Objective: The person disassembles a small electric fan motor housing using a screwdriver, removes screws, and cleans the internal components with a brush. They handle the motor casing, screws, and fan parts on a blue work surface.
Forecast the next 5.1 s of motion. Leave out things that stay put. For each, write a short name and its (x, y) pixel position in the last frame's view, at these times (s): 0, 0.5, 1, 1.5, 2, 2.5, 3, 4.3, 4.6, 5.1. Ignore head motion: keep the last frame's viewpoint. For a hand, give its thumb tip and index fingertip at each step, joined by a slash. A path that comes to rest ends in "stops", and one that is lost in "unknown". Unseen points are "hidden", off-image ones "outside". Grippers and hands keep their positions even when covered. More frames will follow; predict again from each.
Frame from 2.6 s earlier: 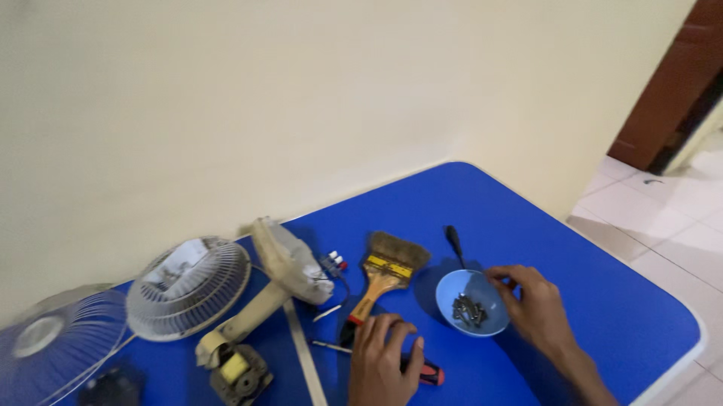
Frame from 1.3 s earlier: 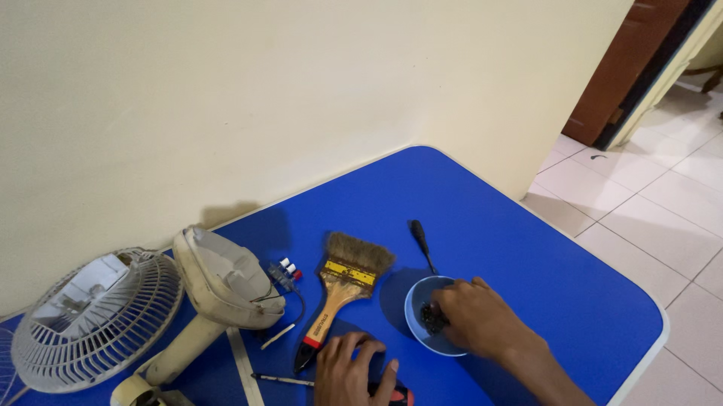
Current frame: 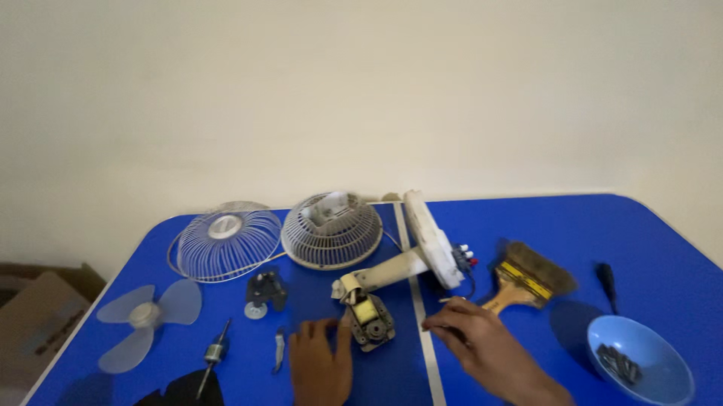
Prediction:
left hand: (346, 320)/(331, 319) (353, 311)/(340, 323) (364, 318)/(339, 326) (359, 315)/(341, 326) (360, 318)/(339, 319) (360, 318)/(340, 320) (360, 324)/(342, 320) (364, 312)/(343, 307) (368, 320)/(354, 315) (493, 359)/(482, 350)
right hand: (436, 332)/(428, 323) (390, 321)/(390, 314) (393, 320)/(394, 308) (393, 327)/(391, 313) (385, 331)/(387, 320) (386, 334)/(379, 323) (387, 336)/(391, 328) (642, 347)/(640, 333) (624, 356)/(618, 349) (622, 353)/(619, 351)

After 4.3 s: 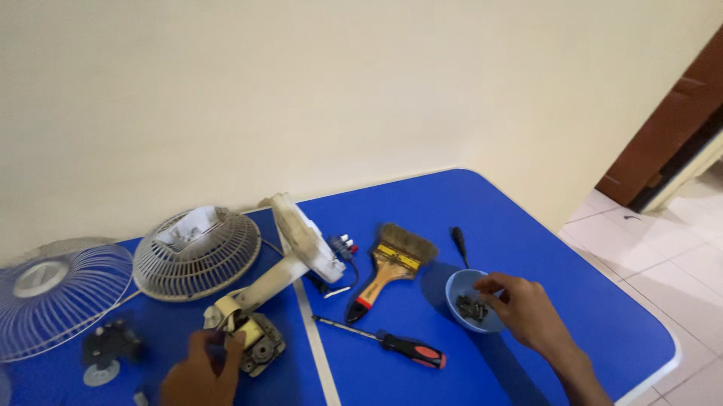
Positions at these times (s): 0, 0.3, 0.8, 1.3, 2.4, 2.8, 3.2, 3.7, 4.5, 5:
left hand: (240, 340)/(215, 342) (244, 349)/(227, 348) (372, 348)/(361, 342) (409, 327)/(403, 315) (212, 349)/(200, 333) (223, 353)/(198, 328) (222, 356)/(194, 325) (221, 354)/(194, 327) (219, 357)/(204, 329) (227, 352)/(211, 331)
right hand: (483, 296)/(480, 285) (473, 308)/(469, 303) (472, 305)/(470, 304) (473, 291)/(475, 282) (243, 358)/(243, 346) (240, 366)/(237, 354) (232, 382)/(225, 368) (239, 376)/(232, 362) (270, 351)/(261, 336) (334, 314)/(331, 306)

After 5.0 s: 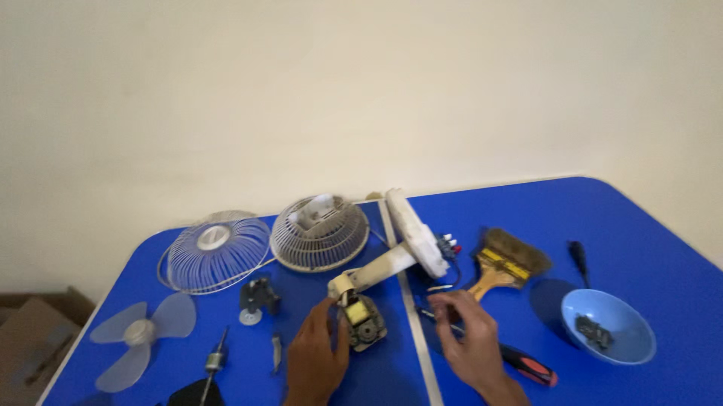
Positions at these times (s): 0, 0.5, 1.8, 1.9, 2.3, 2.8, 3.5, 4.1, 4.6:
small metal screw: hidden hidden hidden hidden hidden hidden (589, 317) (440, 335) (391, 317)
left hand: (342, 321)/(331, 301) (435, 349)/(436, 329) (564, 361)/(549, 332) (563, 362)/(548, 333) (566, 362)/(547, 333) (566, 364)/(551, 336) (560, 354)/(552, 324) (436, 340)/(434, 332) (321, 321)/(324, 310)
right hand: (439, 308)/(436, 299) (632, 307)/(632, 294) (619, 326)/(620, 321) (620, 322)/(620, 319) (626, 331)/(620, 325) (618, 329)/(615, 323) (597, 336)/(593, 323) (439, 348)/(445, 326) (388, 321)/(388, 318)

